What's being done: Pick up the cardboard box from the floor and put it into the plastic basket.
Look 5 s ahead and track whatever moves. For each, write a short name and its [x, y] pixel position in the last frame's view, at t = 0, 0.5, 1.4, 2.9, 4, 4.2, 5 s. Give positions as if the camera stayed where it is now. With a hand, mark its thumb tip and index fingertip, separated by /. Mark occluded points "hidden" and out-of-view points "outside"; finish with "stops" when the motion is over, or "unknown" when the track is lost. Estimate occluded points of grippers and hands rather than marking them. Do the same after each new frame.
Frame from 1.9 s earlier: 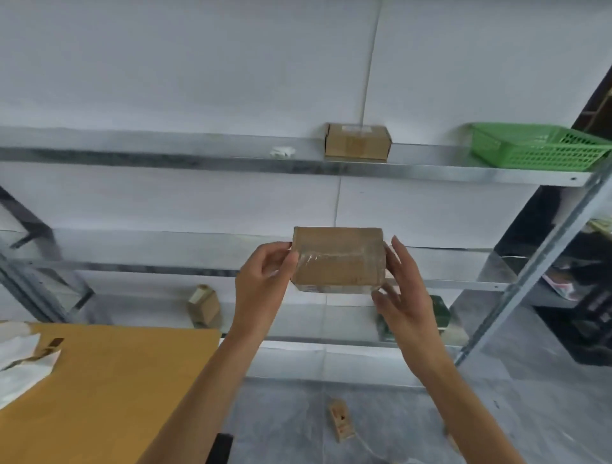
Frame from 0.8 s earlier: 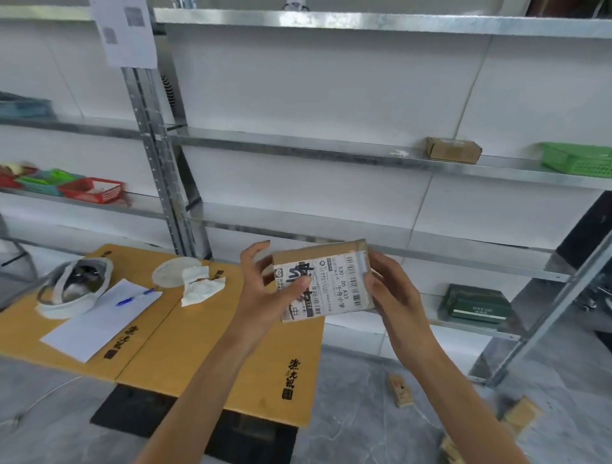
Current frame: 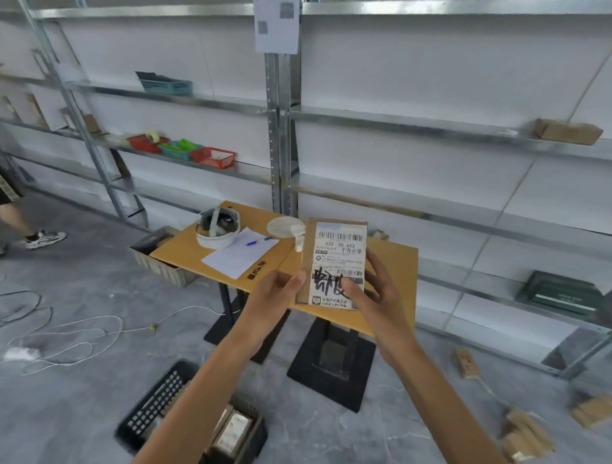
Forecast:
small cardboard box with black handwriting on its label: [334, 264] [234, 287] [198, 324] [206, 459] hidden hidden hidden
left hand: [305, 267]/[303, 280] [207, 295]/[206, 291] [185, 318]/[185, 318] outside [260, 231]/[269, 219] [312, 252]/[321, 237] [516, 319]/[517, 307]
right hand: [341, 283]/[359, 245] [247, 296]/[263, 276] [203, 331]/[213, 322] outside/[218, 455] [296, 272]/[297, 259] [404, 324]/[405, 312] outside

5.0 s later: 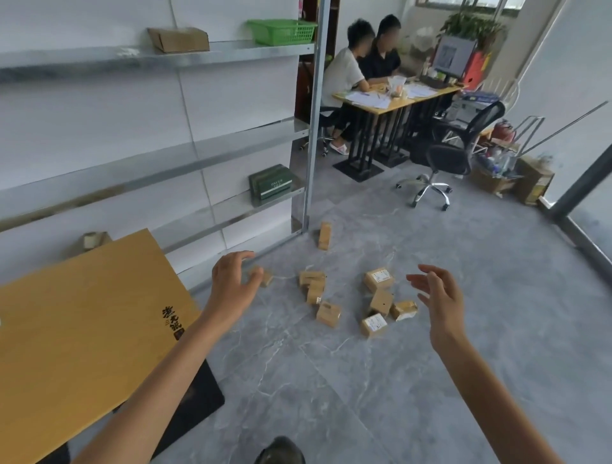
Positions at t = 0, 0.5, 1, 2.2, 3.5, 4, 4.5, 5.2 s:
flat oblong cardboard box with a white label: [312, 277] [312, 277] [312, 277] [311, 261] [260, 115] [202, 145] [163, 241] outside
left hand: [260, 266]/[254, 251] [274, 210]/[270, 206] [303, 193]/[300, 192] [300, 267]/[298, 264] [243, 118]/[229, 111] [170, 151]/[154, 148] [111, 269]/[106, 261] outside
right hand: [428, 275]/[417, 267] [387, 210]/[378, 210] [369, 190]/[363, 194] [323, 263]/[323, 262] [283, 107]/[280, 103] [234, 125]/[227, 120] [201, 202]/[186, 199] outside

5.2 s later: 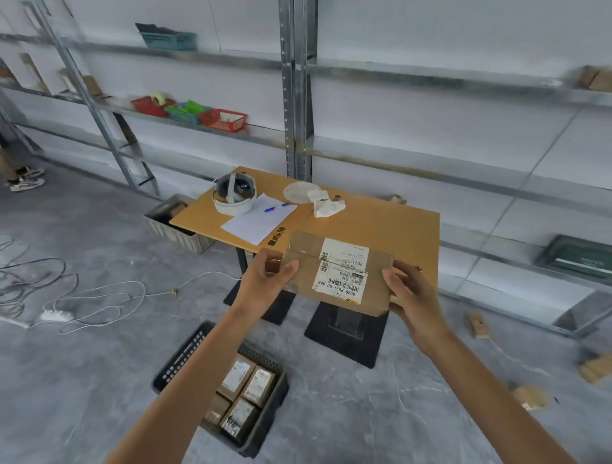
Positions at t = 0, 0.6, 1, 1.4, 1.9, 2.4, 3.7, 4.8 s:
flat oblong cardboard box with a white label: [338, 273] [282, 251] [255, 264] [236, 310] [255, 369] [273, 383] [271, 399] [192, 308]
left hand: [298, 259]/[287, 256] [251, 244]/[248, 242] [240, 255]/[238, 246] [234, 288]/[237, 277] [251, 364]/[251, 367] [262, 386]/[266, 383] [246, 398]/[258, 389] [238, 228]/[247, 223]
right hand: [384, 270]/[385, 259] [310, 253]/[318, 246] [271, 272]/[286, 267] [235, 313]/[248, 313] [229, 373]/[251, 361] [254, 399]/[266, 378] [256, 414]/[263, 396] [270, 231]/[267, 228]

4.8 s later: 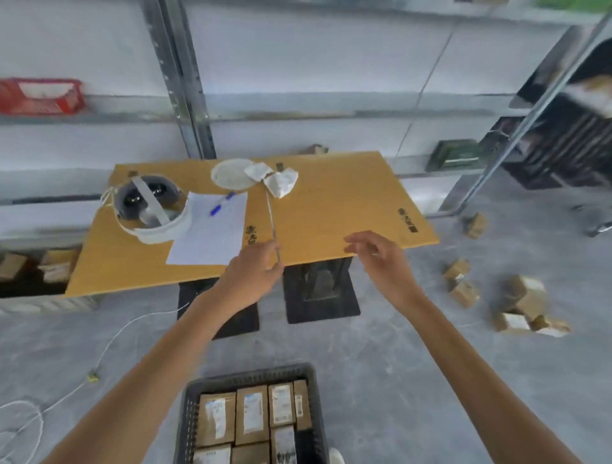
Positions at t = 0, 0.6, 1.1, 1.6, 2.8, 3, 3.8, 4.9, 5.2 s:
worn cardboard box with label marked 1786: [529, 304] [529, 304] [529, 304] [529, 304] [529, 304] [529, 304] [534, 291] outside outside
left hand: [285, 258]/[282, 244] [529, 251]/[504, 215] outside [602, 196]/[581, 187] [535, 194]/[526, 195] [508, 217]/[502, 218] [524, 288]/[524, 289] outside outside
right hand: [357, 243]/[343, 241] outside outside outside [605, 217]/[591, 222] [562, 240]/[554, 243] [535, 296]/[541, 302] outside outside

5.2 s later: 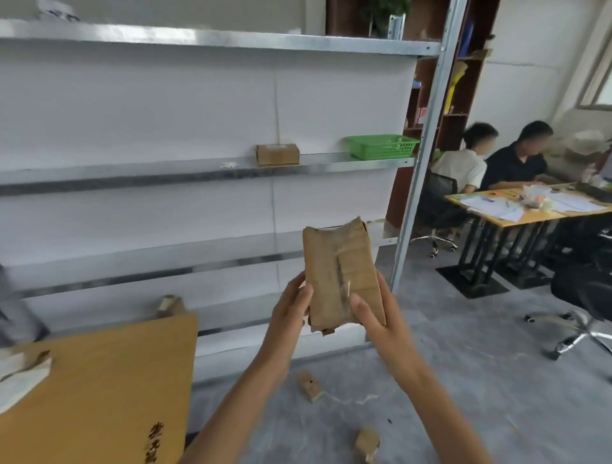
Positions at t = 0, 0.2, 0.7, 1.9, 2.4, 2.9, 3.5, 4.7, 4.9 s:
worn cardboard box with label marked 1786: [341, 276] [300, 318] outside hidden hidden hidden outside outside outside
left hand: [315, 280]/[319, 269] [258, 336]/[254, 305] outside unknown
right hand: [350, 295]/[359, 261] [335, 336]/[314, 318] outside unknown

